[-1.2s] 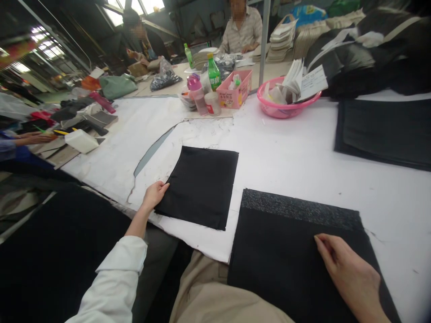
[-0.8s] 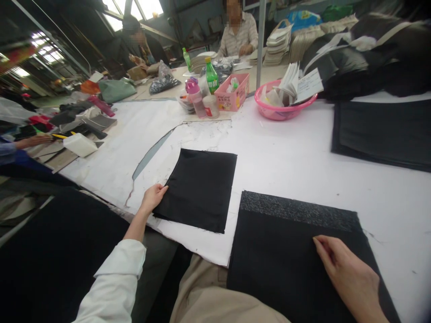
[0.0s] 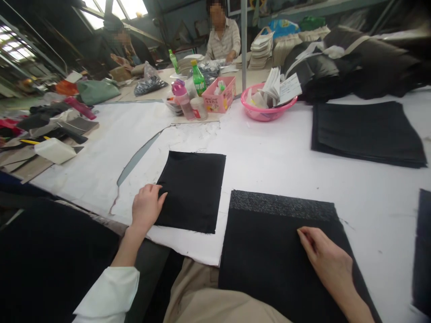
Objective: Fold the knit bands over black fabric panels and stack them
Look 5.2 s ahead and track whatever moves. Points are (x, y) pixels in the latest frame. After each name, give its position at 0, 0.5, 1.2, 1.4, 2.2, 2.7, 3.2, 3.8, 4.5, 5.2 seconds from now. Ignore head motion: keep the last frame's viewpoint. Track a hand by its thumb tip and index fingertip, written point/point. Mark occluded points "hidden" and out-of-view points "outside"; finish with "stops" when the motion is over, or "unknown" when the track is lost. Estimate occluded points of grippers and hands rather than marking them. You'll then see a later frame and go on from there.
black fabric panel: (286, 262) (286, 262) (292, 270) (291, 268) (285, 264) (289, 264) (295, 263) (295, 266) (291, 258) (290, 253)
left hand: (167, 194)/(164, 190) (249, 283)/(246, 262) (237, 265)/(247, 258) (235, 265)/(247, 258) (240, 263)/(245, 251) (238, 232)/(231, 227) (249, 232)/(245, 234) (249, 232)/(246, 234) (244, 226)/(244, 224) (236, 228)/(239, 228)
right hand: (302, 235)/(303, 233) (310, 252)/(307, 248) (300, 290)/(277, 260) (337, 308)/(311, 267) (256, 231)/(258, 232) (258, 233)/(257, 236) (260, 233)/(259, 221) (353, 245)/(360, 235) (257, 229)/(252, 225) (257, 229)/(251, 227)

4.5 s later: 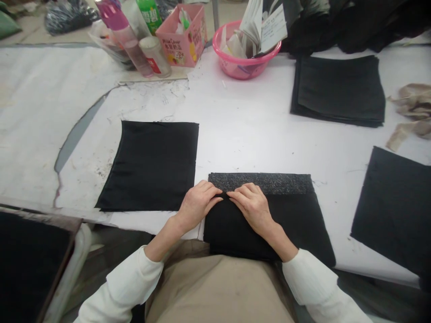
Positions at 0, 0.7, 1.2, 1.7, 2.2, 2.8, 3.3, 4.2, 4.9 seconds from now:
left hand: (221, 198)/(221, 196) (213, 201)/(216, 200) (213, 201)/(218, 198) (213, 201)/(218, 197) (211, 202)/(217, 197) (215, 207)/(221, 197) (213, 208)/(224, 198) (222, 208)/(235, 198) (233, 205)/(247, 197)
right hand: (234, 199)/(229, 196) (234, 199)/(228, 198) (233, 200)/(227, 198) (232, 201)/(224, 196) (231, 201)/(222, 196) (230, 201)/(223, 196) (242, 202)/(234, 197) (255, 201)/(246, 197) (266, 201)/(257, 197)

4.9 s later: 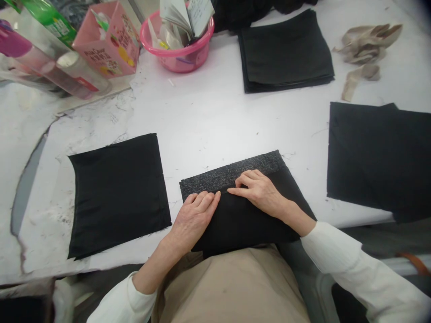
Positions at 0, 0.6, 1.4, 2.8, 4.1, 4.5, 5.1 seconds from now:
left hand: (208, 207)/(220, 193) (216, 204)/(227, 191) (227, 200)/(241, 187) (233, 202)/(240, 194) (235, 197)/(250, 186) (239, 194)/(255, 183) (250, 192)/(265, 180)
right hand: (239, 192)/(229, 190) (247, 189)/(238, 188) (260, 185)/(250, 184) (262, 182)/(252, 184) (269, 182)/(261, 181) (274, 179)/(266, 179) (285, 176)/(276, 175)

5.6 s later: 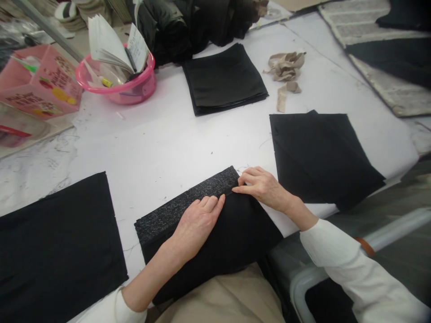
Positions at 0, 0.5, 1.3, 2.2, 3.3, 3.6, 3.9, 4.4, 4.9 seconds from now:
black fabric panel: (210, 240) (209, 239) (208, 238) (207, 237) (205, 243) (205, 244) (206, 246) (210, 244) (203, 246)
left hand: (209, 212)/(224, 197) (213, 209)/(228, 195) (226, 202)/(237, 191) (228, 202)/(239, 188) (226, 205)/(234, 190) (229, 203)/(237, 189) (229, 203)/(238, 189) (201, 227)/(207, 210) (143, 271)/(143, 254)
right hand: (241, 189)/(234, 190) (244, 189)/(236, 189) (249, 186)/(241, 185) (250, 186)/(243, 185) (253, 188)/(240, 182) (254, 190)/(240, 185) (257, 188)/(244, 185) (237, 194)/(235, 191) (235, 196)/(230, 193)

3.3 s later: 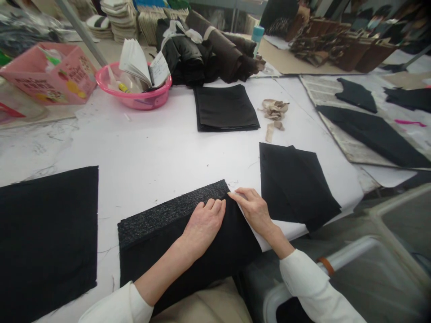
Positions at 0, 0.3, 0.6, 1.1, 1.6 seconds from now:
left hand: (214, 214)/(224, 200) (218, 212)/(227, 200) (218, 212)/(228, 200) (188, 232)/(197, 216) (119, 274)/(124, 255)
right hand: (241, 201)/(230, 194) (241, 203)/(229, 197) (244, 200)/(233, 196) (226, 204)/(224, 202) (224, 205)/(220, 202)

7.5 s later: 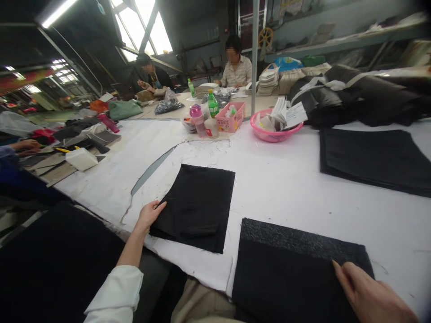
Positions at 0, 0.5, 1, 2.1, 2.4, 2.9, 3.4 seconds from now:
black fabric panel: (197, 206) (197, 207) (197, 208) (195, 198) (195, 196) (195, 193) (196, 202)
left hand: (169, 203)/(165, 206) (165, 215)/(162, 210) (164, 213)/(161, 214) (174, 218)/(173, 228) (175, 217)/(176, 228) (170, 214)/(176, 225) (168, 215)/(168, 224)

